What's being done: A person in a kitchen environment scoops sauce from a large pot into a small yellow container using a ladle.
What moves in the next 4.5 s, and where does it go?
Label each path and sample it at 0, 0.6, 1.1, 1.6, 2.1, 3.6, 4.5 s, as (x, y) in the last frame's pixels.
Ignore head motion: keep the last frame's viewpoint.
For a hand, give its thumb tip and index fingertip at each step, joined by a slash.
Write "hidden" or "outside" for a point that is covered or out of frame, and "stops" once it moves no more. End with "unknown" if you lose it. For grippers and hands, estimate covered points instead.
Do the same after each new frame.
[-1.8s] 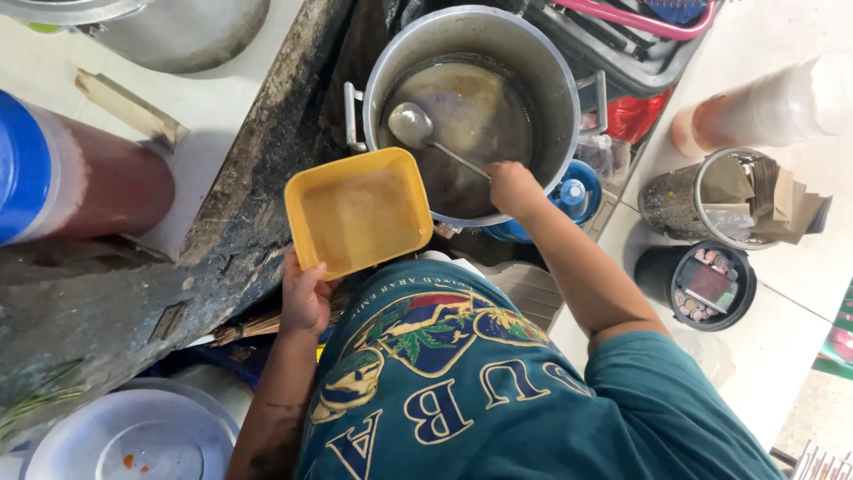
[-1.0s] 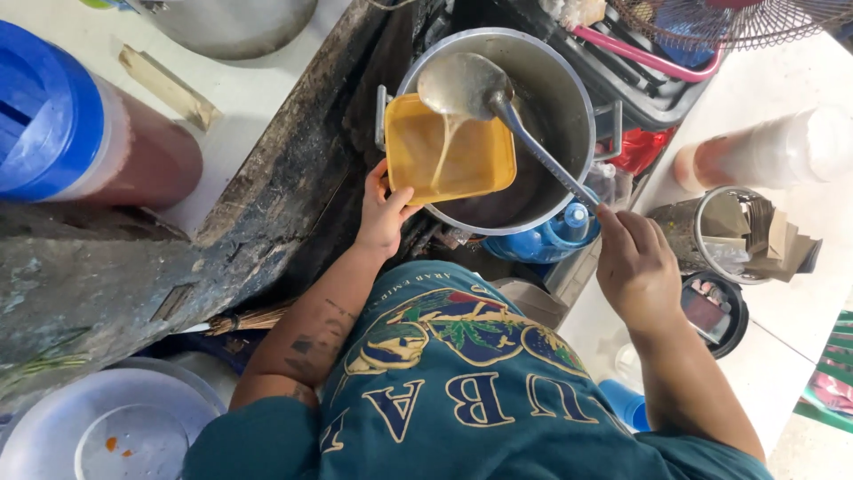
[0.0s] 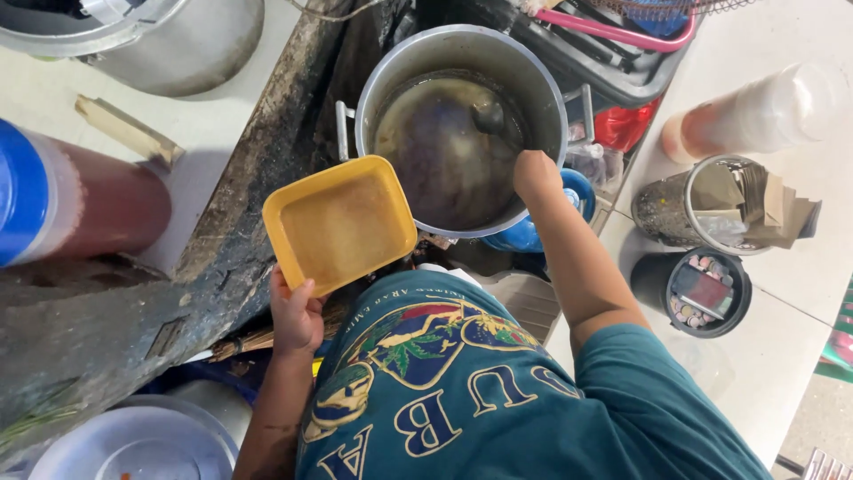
yellow plastic container: (339, 225) (325, 230) (329, 229) (353, 229) (415, 169) (338, 215) (340, 216)
metal ladle: (504, 133) (468, 117) (431, 136) (433, 159) (468, 144) (487, 113) (495, 126)
left hand: (313, 279)/(288, 259) (305, 285)/(281, 265) (306, 284)/(281, 264) (319, 276)/(299, 255) (379, 207)/(357, 187) (313, 269)/(287, 248) (315, 270)/(289, 247)
right hand: (526, 176)/(524, 181) (506, 165)/(506, 159) (476, 179)/(474, 171) (497, 199)/(486, 187) (573, 224)/(552, 199) (546, 155)/(546, 156) (524, 168)/(521, 175)

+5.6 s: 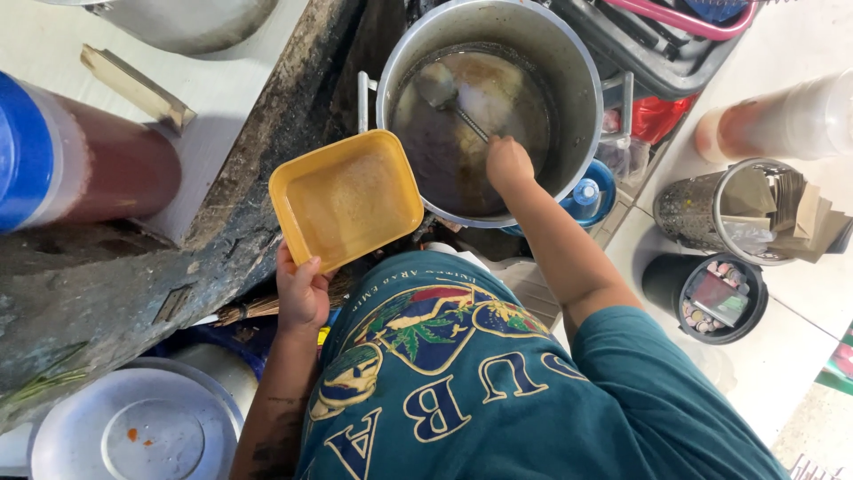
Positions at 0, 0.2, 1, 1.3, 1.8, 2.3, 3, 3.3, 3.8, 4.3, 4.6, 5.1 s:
yellow plastic container: (346, 200) (347, 200) (378, 200) (423, 170) (439, 134) (423, 172) (398, 196) (398, 197) (397, 196) (396, 198) stops
metal ladle: (458, 111) (448, 118) (478, 121) (503, 107) (499, 107) (511, 111) (522, 108) (501, 101) (458, 110) (453, 129) (480, 105) (443, 184)
left hand: (319, 256)/(296, 232) (321, 255)/(296, 232) (345, 247)/(319, 221) (383, 212)/(364, 186) (400, 183)/(376, 152) (383, 215)/(361, 185) (363, 240)/(341, 213) (361, 238)/(341, 215) (361, 237)/(341, 216) (360, 239)/(341, 217) (361, 241)/(341, 219) (366, 245)/(343, 220)
right hand: (500, 159)/(500, 151) (497, 166)/(493, 157) (550, 169)/(541, 164) (624, 189)/(596, 165) (605, 239)/(591, 217) (568, 187)/(560, 169) (547, 158)/(544, 162) (532, 152)/(533, 149) (500, 161)/(500, 151) (510, 174)/(504, 167) (553, 168)/(540, 154) (556, 261)/(534, 240)

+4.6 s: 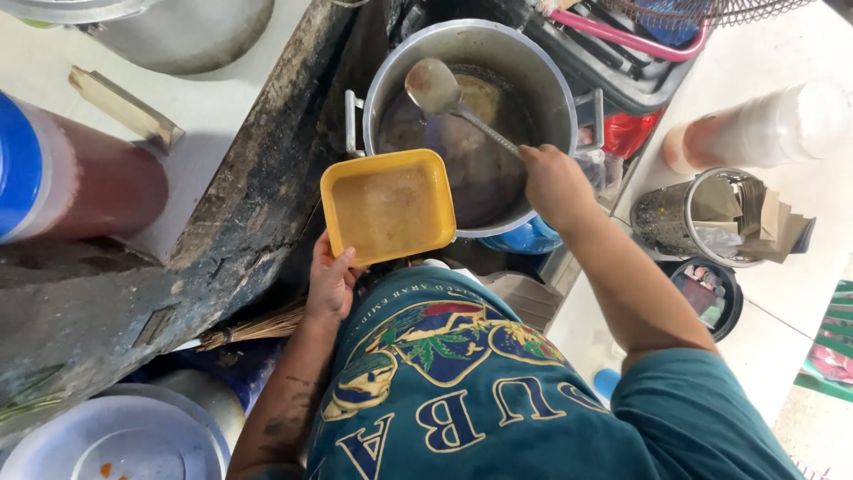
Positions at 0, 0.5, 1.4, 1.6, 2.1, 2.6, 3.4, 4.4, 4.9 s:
metal ladle: (467, 115) (434, 188) (485, 129) (495, 137) (497, 121) (468, 117) (440, 138) (431, 198) (475, 138)
right hand: (537, 172)/(525, 160) (546, 258)/(524, 239) (530, 190)/(524, 179) (522, 186)/(519, 186) (522, 168)/(521, 171) (500, 164)/(500, 161) (499, 180)/(492, 174) (540, 264)/(522, 251) (537, 197)/(531, 183)

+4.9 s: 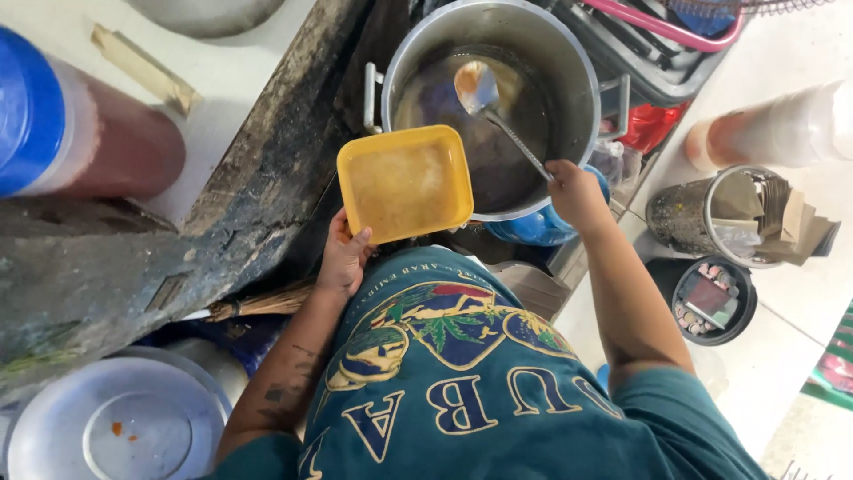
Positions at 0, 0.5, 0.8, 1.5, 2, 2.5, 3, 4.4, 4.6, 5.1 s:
metal ladle: (496, 119) (532, 113) (526, 102) (475, 103) (447, 128) (498, 96) (450, 172) (527, 115) (523, 106) (492, 99)
right hand: (556, 182)/(550, 168) (556, 158)/(549, 164) (550, 148)/(544, 150) (512, 154)/(508, 143) (504, 172)/(497, 163) (586, 172)/(563, 150) (563, 248)/(542, 233) (544, 162)/(543, 165) (545, 157)/(543, 160) (522, 148)/(522, 144)

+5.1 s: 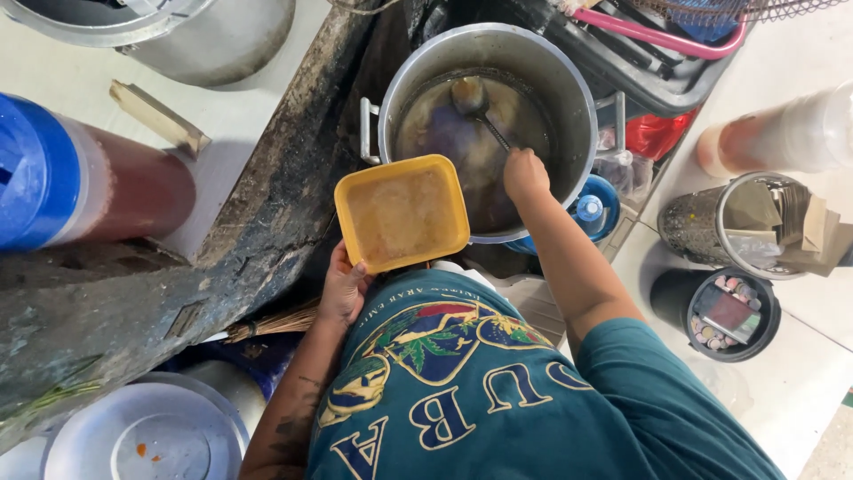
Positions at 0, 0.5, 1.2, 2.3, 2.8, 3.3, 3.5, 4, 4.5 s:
metal ladle: (485, 121) (449, 138) (458, 146) (434, 208) (488, 164) (507, 146) (516, 140) (511, 123) (482, 121)
right hand: (518, 168)/(518, 164) (497, 185)/(492, 174) (525, 194)/(511, 180) (525, 280)/(514, 264) (522, 212)/(517, 205) (530, 193)/(529, 194) (536, 186)/(534, 190) (535, 176)/(533, 176) (513, 171)/(514, 166)

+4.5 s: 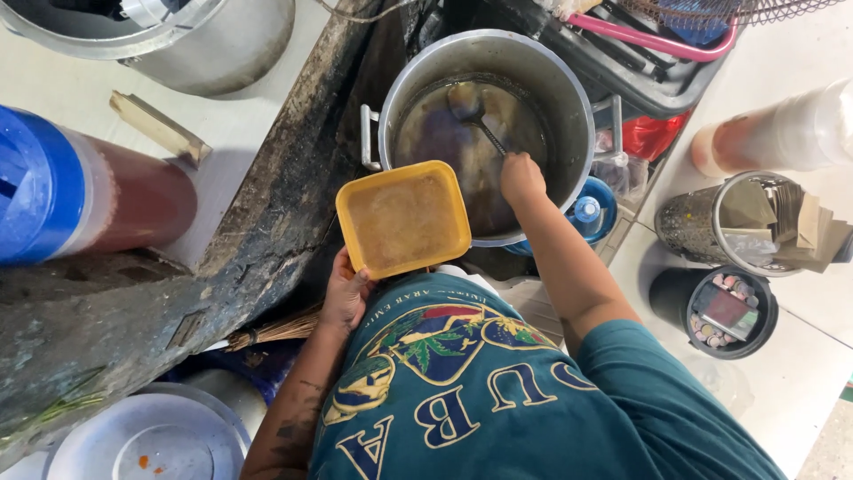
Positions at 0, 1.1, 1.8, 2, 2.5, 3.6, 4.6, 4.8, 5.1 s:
metal ladle: (481, 124) (458, 182) (467, 177) (448, 216) (454, 197) (523, 144) (475, 127) (463, 134) (443, 152)
right hand: (513, 173)/(514, 168) (504, 210)/(495, 203) (576, 236)/(549, 215) (560, 275)/(533, 258) (538, 275)/(522, 255) (538, 190)/(539, 195) (506, 175)/(507, 170) (499, 181)/(495, 173) (490, 195)/(487, 189)

